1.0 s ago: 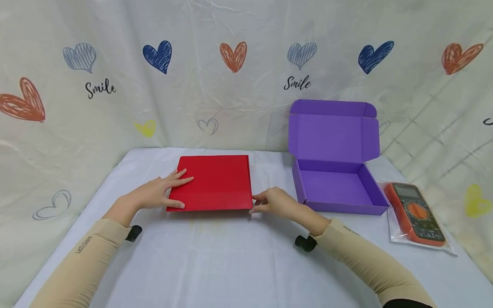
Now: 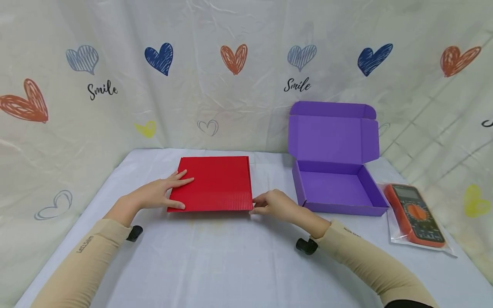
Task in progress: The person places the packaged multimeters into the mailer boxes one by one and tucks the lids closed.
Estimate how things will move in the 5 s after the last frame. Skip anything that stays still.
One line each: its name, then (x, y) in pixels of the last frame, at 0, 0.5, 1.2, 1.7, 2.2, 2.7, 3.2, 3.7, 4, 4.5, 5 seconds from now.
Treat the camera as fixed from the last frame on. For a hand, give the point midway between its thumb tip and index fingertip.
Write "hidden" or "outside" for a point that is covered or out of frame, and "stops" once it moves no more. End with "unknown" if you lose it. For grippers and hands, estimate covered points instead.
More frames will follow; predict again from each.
right hand: (258, 211) (251, 197) (251, 196) (249, 197) (249, 195) (248, 192) stops

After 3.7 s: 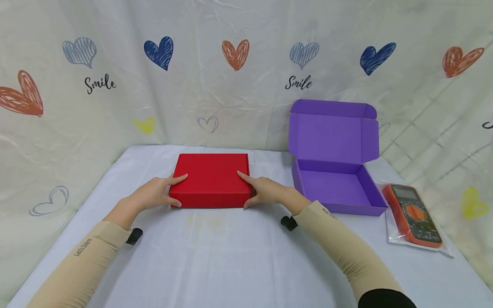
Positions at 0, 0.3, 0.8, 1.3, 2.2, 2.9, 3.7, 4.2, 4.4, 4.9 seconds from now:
left hand: (190, 190) (188, 190) (188, 190) (188, 189) (187, 187) (191, 185) (191, 183) (194, 182) (193, 179) (225, 151)
right hand: (247, 190) (247, 190) (246, 189) (246, 189) (247, 188) (250, 185) (250, 183) (252, 184) (259, 184) (306, 166)

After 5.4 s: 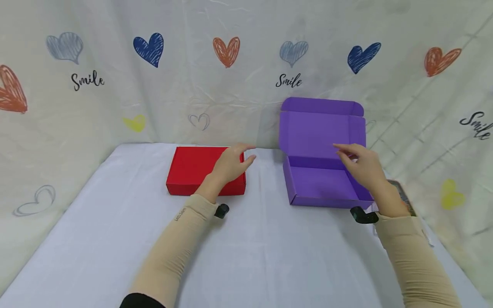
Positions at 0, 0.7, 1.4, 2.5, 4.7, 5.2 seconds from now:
purple mailer box: (324, 162) (324, 162) (319, 161) (304, 158) (296, 157) (296, 157)
left hand: (262, 153) (306, 183) (300, 187) (284, 185) (279, 186) (279, 186)
right hand: (344, 149) (367, 170) (363, 173) (346, 170) unknown

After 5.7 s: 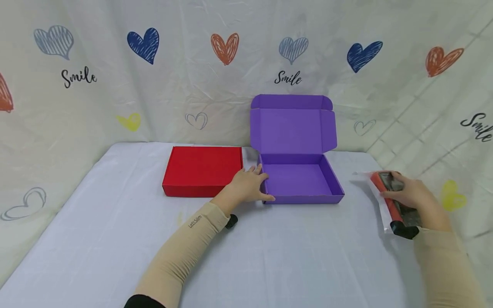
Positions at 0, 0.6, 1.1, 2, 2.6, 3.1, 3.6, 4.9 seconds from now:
orange multimeter in plastic bag: (396, 200) (390, 180) (362, 166) (315, 159) (302, 163) (305, 169) (300, 174) (293, 177)
right hand: (397, 180) (386, 162) (357, 152) (311, 153) (298, 162) (301, 169) (296, 175) (289, 178)

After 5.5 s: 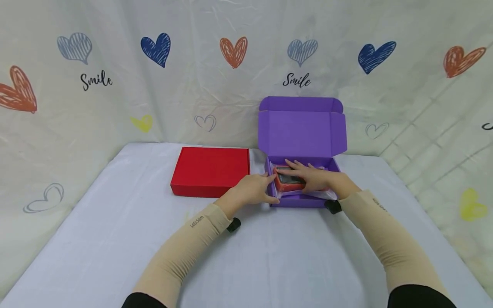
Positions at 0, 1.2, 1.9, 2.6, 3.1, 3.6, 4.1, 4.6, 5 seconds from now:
left hand: (284, 189) (281, 175) (260, 141) (261, 137) (266, 138) (270, 138) (273, 139) (275, 141) (276, 146)
right hand: (297, 181) (309, 172) (344, 138) (359, 133) (356, 133) (358, 134) (357, 135) (358, 138) (356, 141)

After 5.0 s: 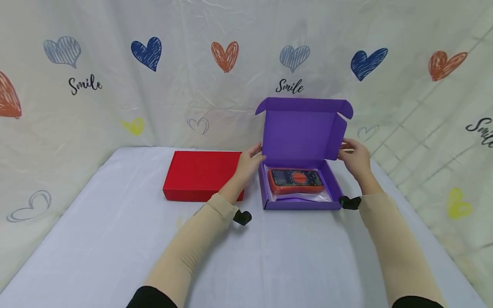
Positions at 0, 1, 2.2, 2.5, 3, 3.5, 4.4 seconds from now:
purple mailer box: (301, 162) (303, 165) (303, 172) (304, 175) (304, 176) (304, 178) (305, 183)
left hand: (269, 149) (268, 156) (270, 169) (270, 170) (269, 162) (269, 157) (274, 179)
right hand: (347, 144) (345, 152) (346, 164) (346, 169) (348, 169) (354, 175) (360, 178)

